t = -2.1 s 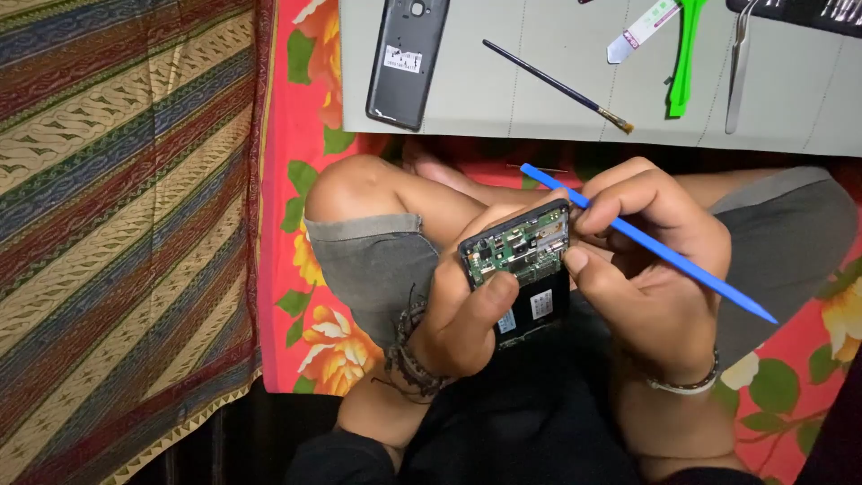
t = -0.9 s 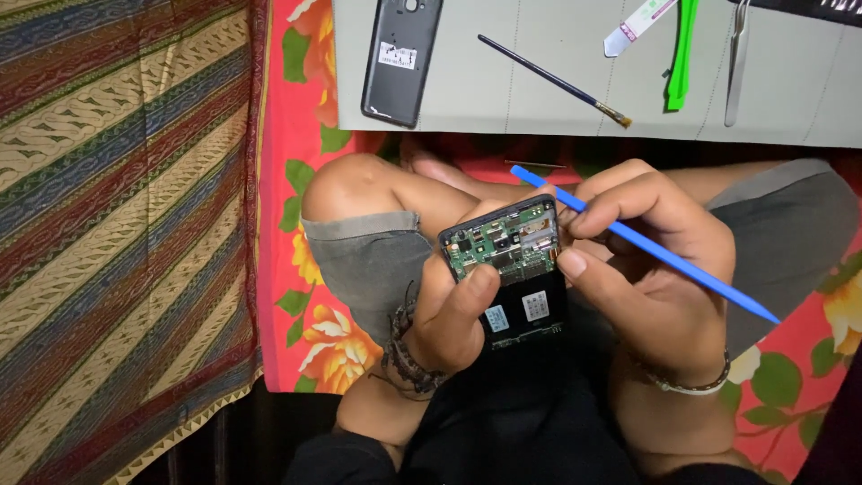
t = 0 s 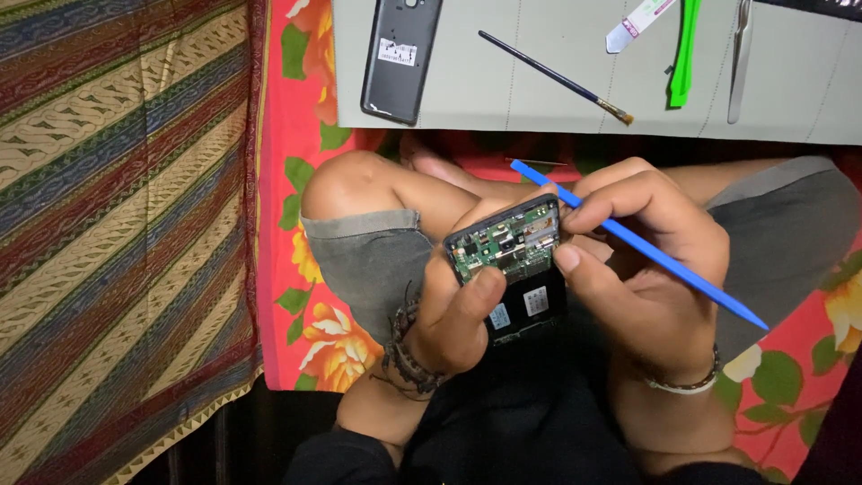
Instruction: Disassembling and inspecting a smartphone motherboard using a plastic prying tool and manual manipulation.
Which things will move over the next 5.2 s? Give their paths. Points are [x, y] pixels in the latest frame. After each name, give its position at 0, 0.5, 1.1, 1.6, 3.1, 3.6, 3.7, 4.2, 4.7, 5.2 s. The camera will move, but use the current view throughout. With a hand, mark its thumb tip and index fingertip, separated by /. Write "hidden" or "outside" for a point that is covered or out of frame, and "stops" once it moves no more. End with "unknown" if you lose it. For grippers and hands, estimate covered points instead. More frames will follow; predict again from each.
blue plastic pry stick: [640, 245] [644, 245] [644, 249] [651, 249] [647, 231] [648, 230] [650, 227] [643, 237] stops
left hand: [504, 275]/[541, 222] [498, 270]/[538, 210] [506, 277]/[546, 207] [500, 271]/[542, 213] [488, 253]/[526, 236] [492, 251]/[530, 231] [493, 249]/[531, 229] [498, 255]/[534, 236] [492, 248]/[527, 234] [506, 252]/[542, 222]
right hand: [561, 254]/[578, 226] [564, 258]/[581, 227] [563, 257]/[578, 227] [565, 257]/[584, 231] [566, 255]/[589, 232] [574, 250]/[593, 223] [581, 248]/[593, 225] [565, 257]/[585, 232] [568, 253]/[585, 227] [560, 249]/[578, 224]

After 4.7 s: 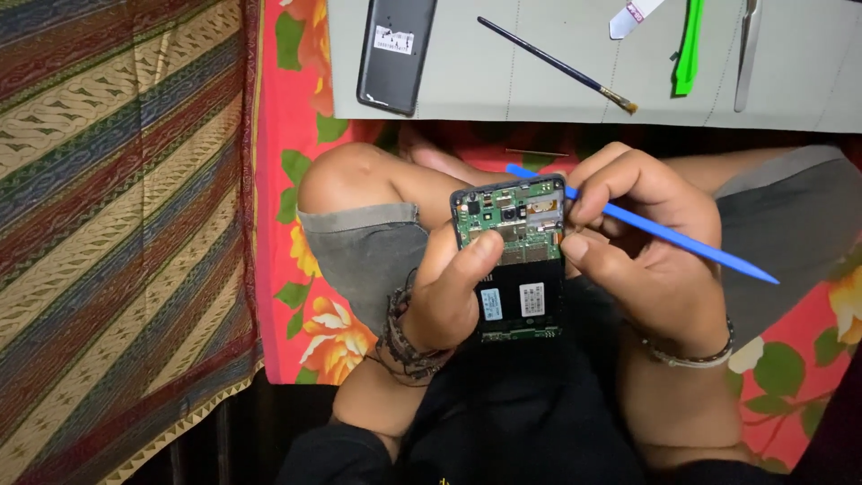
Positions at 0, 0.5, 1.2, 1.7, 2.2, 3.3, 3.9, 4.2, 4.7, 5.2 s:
opened smartphone with exposed green motherboard: [513, 260] [516, 259] [500, 248] [507, 254] [518, 267] [523, 275] [522, 272] [522, 271] [521, 283] [525, 285]
blue plastic pry stick: [644, 225] [643, 226] [637, 218] [687, 249] [665, 236] [644, 261] [623, 262] [665, 242] [682, 214] [687, 207]
left hand: [490, 241]/[527, 227] [505, 245]/[543, 214] [468, 213]/[509, 183] [483, 234]/[536, 154] [470, 228]/[524, 213] [521, 245]/[570, 223] [522, 239]/[565, 225] [513, 232]/[557, 255] [512, 239]/[574, 244] [516, 241]/[574, 254]
right hand: [569, 245]/[587, 219] [561, 242]/[579, 216] [575, 227]/[584, 207] [662, 249]/[635, 202] [612, 221]/[617, 200] [563, 220]/[574, 210] [554, 208]/[568, 207] [581, 209]/[592, 198] [571, 216]/[588, 199] [582, 217]/[593, 201]

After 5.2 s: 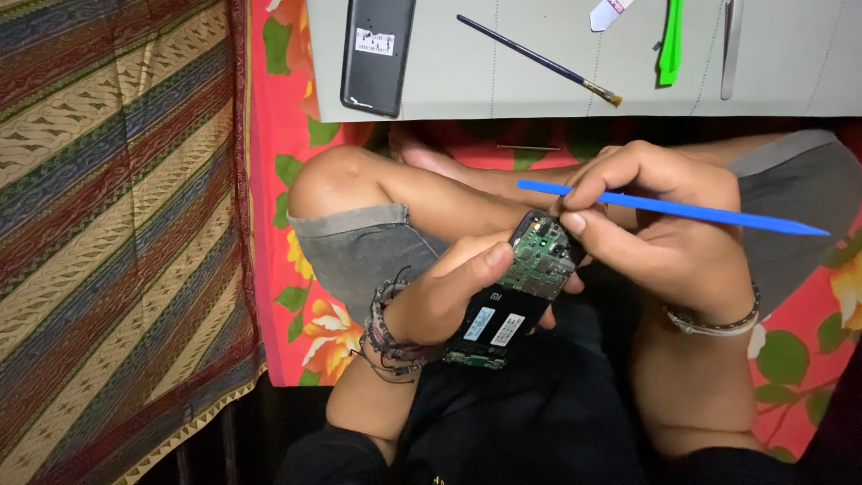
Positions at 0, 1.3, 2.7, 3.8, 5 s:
opened smartphone with exposed green motherboard: [515, 290] [514, 306] [509, 300] [495, 288] [520, 284]
blue plastic pry stick: [673, 207] [673, 231] [679, 238] [649, 298] [614, 311]
left hand: [503, 246]/[564, 256] [513, 265]/[574, 268] [496, 256]/[547, 296] [465, 239]/[561, 219] [484, 257]/[548, 237]
right hand: [570, 220]/[579, 204] [572, 258]/[574, 240] [586, 254]/[583, 235] [580, 299]/[572, 263] [575, 323]/[567, 269]

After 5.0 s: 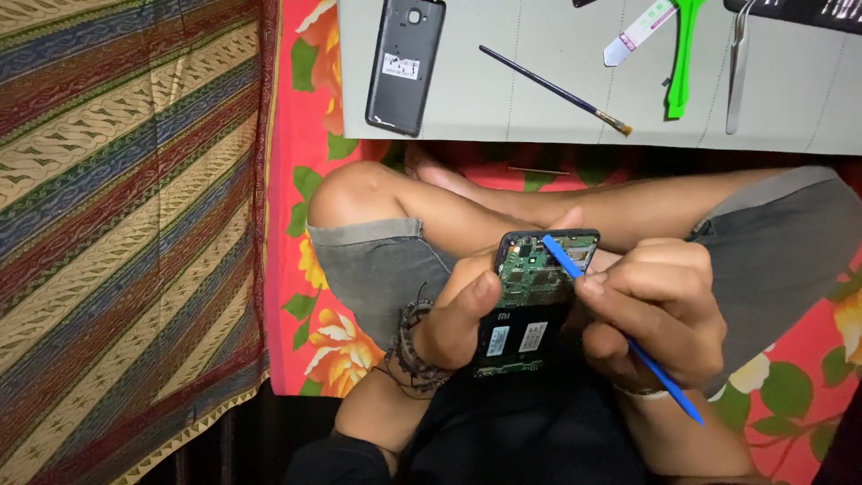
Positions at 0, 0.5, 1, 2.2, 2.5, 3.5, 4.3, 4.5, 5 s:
opened smartphone with exposed green motherboard: [532, 302] [527, 304] [538, 299] [517, 329] [520, 323] [530, 321] [517, 314] [519, 311] [514, 296]
blue plastic pry stick: [624, 331] [621, 333] [667, 333] [715, 275] [700, 290] [660, 299] [731, 336] [683, 329] [623, 320]
left hand: [498, 274]/[560, 257] [494, 269]/[550, 269] [513, 282]/[566, 268] [492, 279]/[577, 292] [493, 281]/[585, 257] [501, 285]/[566, 295] [478, 296]/[584, 260] [486, 290]/[584, 252] [485, 253]/[539, 259]
right hand: [586, 342]/[578, 289] [561, 334]/[569, 292] [637, 340]/[615, 283] [646, 288]/[623, 281] [627, 289]/[616, 274] [651, 317]/[609, 279] [747, 358]/[661, 288] [616, 295]/[608, 269] [551, 269]/[549, 250]

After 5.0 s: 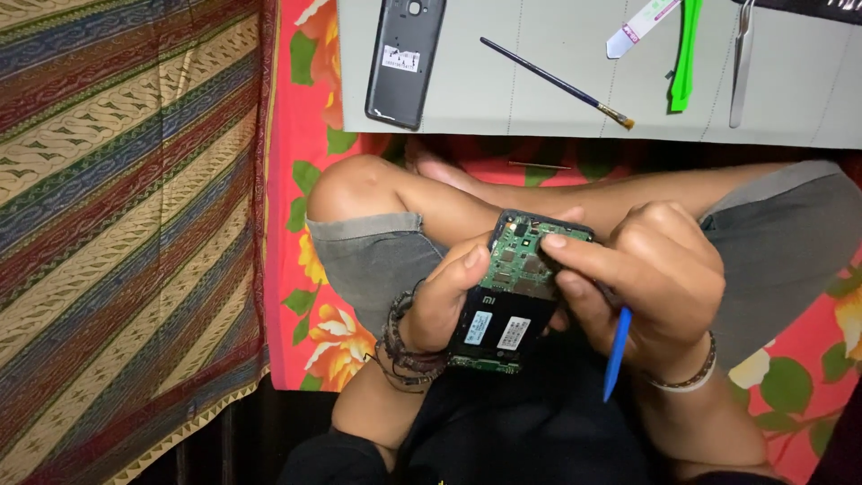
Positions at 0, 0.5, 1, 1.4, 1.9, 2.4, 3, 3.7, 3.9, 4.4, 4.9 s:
opened smartphone with exposed green motherboard: [515, 292] [520, 291] [511, 295] [497, 271] [506, 269] [504, 268] [508, 283] [489, 268] [489, 266] [516, 258] [509, 245]
blue plastic pry stick: [625, 317] [625, 316] [646, 327] [670, 298] [652, 305] [602, 304] [609, 283] [634, 269] [627, 265] [620, 248] [592, 267]
left hand: [486, 249]/[540, 255] [496, 262]/[562, 227] [473, 246]/[565, 220] [448, 214]/[536, 171] [453, 224]/[531, 176] [471, 297]/[510, 196] [490, 335]/[517, 235] [426, 251]/[481, 174] [429, 229]/[497, 168] [476, 240]/[514, 216] [452, 241]/[501, 198]
right hand: [553, 265]/[551, 246] [557, 261]/[550, 248] [572, 273]/[570, 256] [593, 264]/[591, 240] [580, 260]/[588, 258] [530, 275]/[543, 237] [537, 283]/[550, 256] [567, 249]/[572, 227] [556, 257]/[561, 234] [568, 245]/[567, 250] [548, 257]/[556, 281]

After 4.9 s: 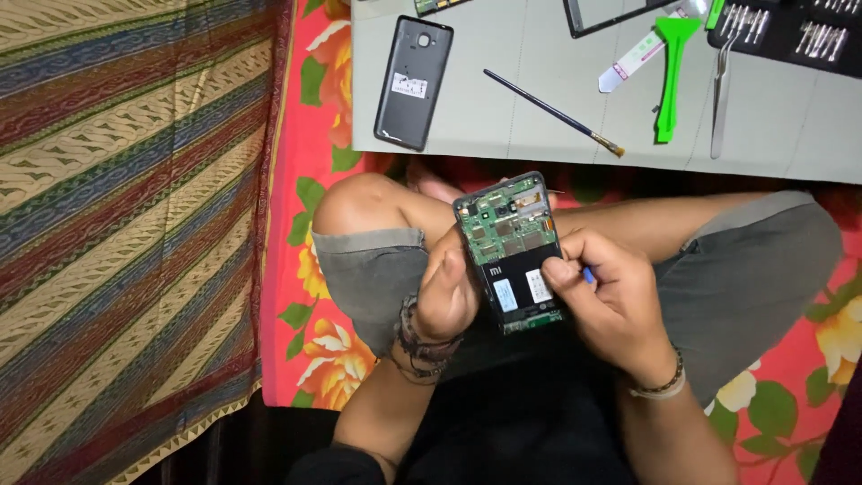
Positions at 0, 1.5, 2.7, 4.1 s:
opened smartphone with exposed green motherboard: [510, 253] [471, 247] [487, 259] [483, 232]
blue plastic pry stick: [589, 275] [561, 246] [558, 256] [588, 279]
left hand: [457, 248]/[503, 209] [414, 268]/[475, 184] [467, 335]/[486, 205] [427, 252]/[481, 172]
right hand: [547, 265]/[554, 288] [563, 263]/[560, 237] [551, 269]/[554, 243] [538, 280]/[538, 255]

